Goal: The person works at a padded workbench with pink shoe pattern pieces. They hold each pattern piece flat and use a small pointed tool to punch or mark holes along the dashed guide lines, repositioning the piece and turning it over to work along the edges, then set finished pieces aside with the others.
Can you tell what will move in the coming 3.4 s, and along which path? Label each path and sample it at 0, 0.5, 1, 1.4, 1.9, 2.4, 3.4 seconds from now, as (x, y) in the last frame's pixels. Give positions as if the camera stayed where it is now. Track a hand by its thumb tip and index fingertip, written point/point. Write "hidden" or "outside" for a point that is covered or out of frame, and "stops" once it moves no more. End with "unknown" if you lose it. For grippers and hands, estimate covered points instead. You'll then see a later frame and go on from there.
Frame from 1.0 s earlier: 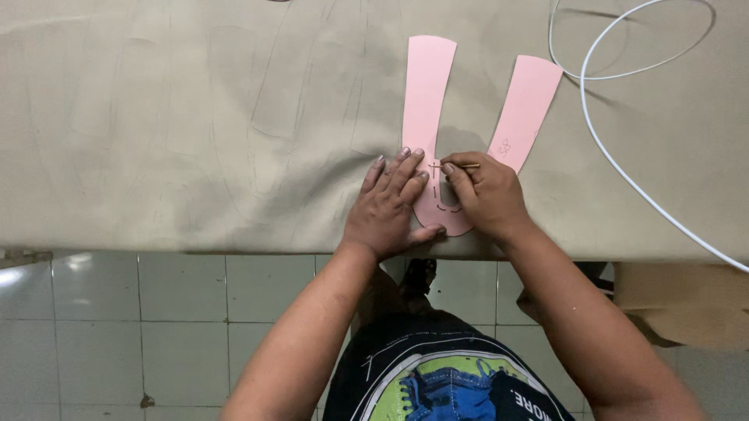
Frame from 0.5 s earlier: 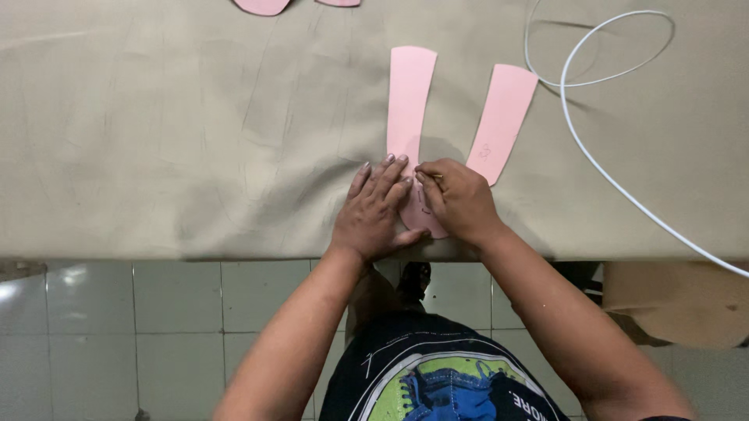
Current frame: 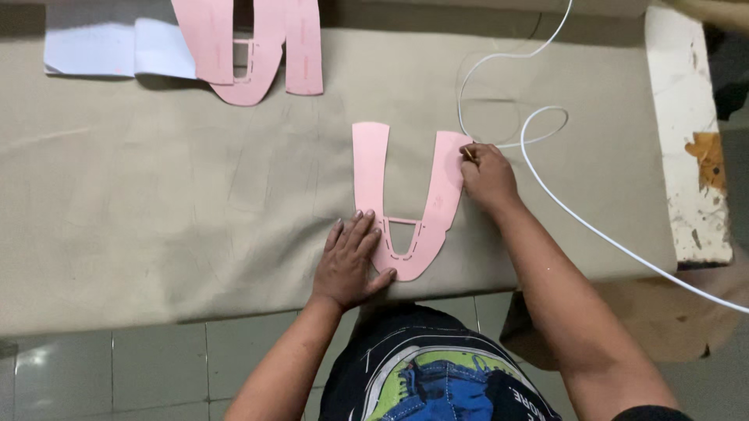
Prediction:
pink U-shaped shoe pattern piece: (440, 208) (435, 214) (445, 153) (446, 169) (481, 134) (479, 146) (477, 144)
small brass-colored pointed tool: (469, 153) (517, 189) (497, 178) (480, 169) (506, 147) (507, 158) (507, 161)
left hand: (391, 273)/(376, 233) (381, 225)/(350, 206) (373, 188)/(382, 177) (362, 182)/(367, 158) (390, 213)/(377, 181) (376, 218)/(375, 196) (378, 225)/(374, 198)
right hand: (467, 158)/(461, 144) (507, 191)/(503, 193) (492, 166)/(475, 185) (462, 180)/(458, 182) (486, 163)/(499, 144) (488, 176)/(497, 155) (489, 174)/(498, 158)

